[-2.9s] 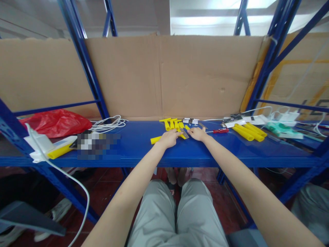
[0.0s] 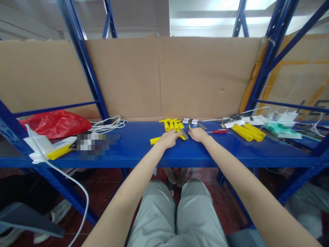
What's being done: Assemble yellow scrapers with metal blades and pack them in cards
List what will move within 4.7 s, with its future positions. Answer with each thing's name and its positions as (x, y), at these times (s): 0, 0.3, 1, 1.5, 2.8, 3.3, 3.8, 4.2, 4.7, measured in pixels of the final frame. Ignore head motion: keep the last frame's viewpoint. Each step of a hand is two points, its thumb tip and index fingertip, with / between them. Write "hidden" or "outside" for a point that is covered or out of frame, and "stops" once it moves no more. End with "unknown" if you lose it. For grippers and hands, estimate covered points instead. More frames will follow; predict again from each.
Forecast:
yellow plastic clamp plate: (190, 128) (192, 128) (195, 126) (200, 120) (191, 127) (192, 128) (191, 130) (185, 130) (183, 130)
right hand: (189, 131)/(190, 131) (189, 131)/(191, 131) (194, 126)/(196, 125) (203, 121)/(203, 117) (189, 126)/(194, 126) (191, 127)/(193, 127) (190, 128)/(193, 126) (186, 129)/(188, 127) (184, 129)/(186, 127)

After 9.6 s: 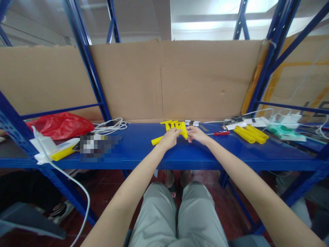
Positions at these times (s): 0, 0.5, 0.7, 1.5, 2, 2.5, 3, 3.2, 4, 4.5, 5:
yellow plastic clamp plate: (184, 130) (184, 131) (185, 131) (184, 130) (183, 129) (184, 129) (184, 130) (185, 131) (188, 135) stops
right hand: (184, 132)/(184, 131) (185, 130)/(185, 132) (185, 131)/(187, 132) (185, 134)/(186, 133) (185, 135)/(186, 136) (185, 132)/(186, 134) (186, 131)/(185, 132) (186, 131)/(186, 132) (188, 129)/(191, 126) stops

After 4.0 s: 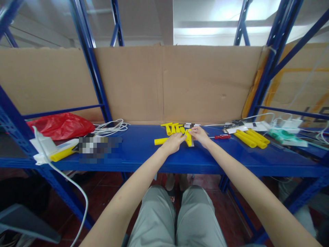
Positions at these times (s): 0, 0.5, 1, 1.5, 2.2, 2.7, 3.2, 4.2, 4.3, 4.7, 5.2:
yellow plastic clamp plate: (189, 138) (189, 138) (189, 138) (188, 138) (183, 133) (184, 133) (184, 132) (184, 139) stops
left hand: (179, 141)/(186, 139) (179, 140)/(186, 139) (179, 141)/(186, 139) (179, 140)/(187, 137) (174, 137)/(181, 131) (176, 137)/(182, 131) (176, 137)/(182, 131) (178, 142)/(183, 138) stops
right hand: (188, 132)/(192, 129) (188, 131)/(192, 129) (187, 133)/(191, 129) (187, 133)/(191, 129) (184, 137)/(186, 138) (187, 135)/(186, 137) (185, 135)/(188, 137) (192, 135)/(190, 129) (192, 135)/(191, 129) (192, 133)/(190, 129) (194, 136)/(191, 131)

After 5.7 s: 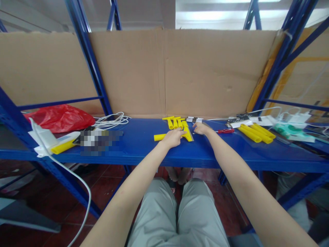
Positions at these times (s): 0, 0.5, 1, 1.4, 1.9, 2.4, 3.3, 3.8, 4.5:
yellow plastic clamp plate: (188, 134) (188, 135) (189, 136) (189, 136) (188, 137) (188, 137) (189, 137) (185, 131) (182, 131)
left hand: (181, 136)/(186, 132) (181, 136)/(187, 133) (182, 137)/(188, 133) (182, 136)/(188, 134) (181, 136)/(188, 134) (181, 136)/(188, 135) (181, 136)/(188, 135) (178, 133)/(182, 129) (176, 130)/(178, 126)
right hand: (195, 131)/(191, 128) (187, 129)/(185, 124) (187, 130)/(185, 126) (188, 130)/(184, 127) (188, 130)/(185, 127) (188, 129)/(184, 127) (189, 130)/(185, 127) (183, 129)/(184, 128) (179, 130)/(180, 130)

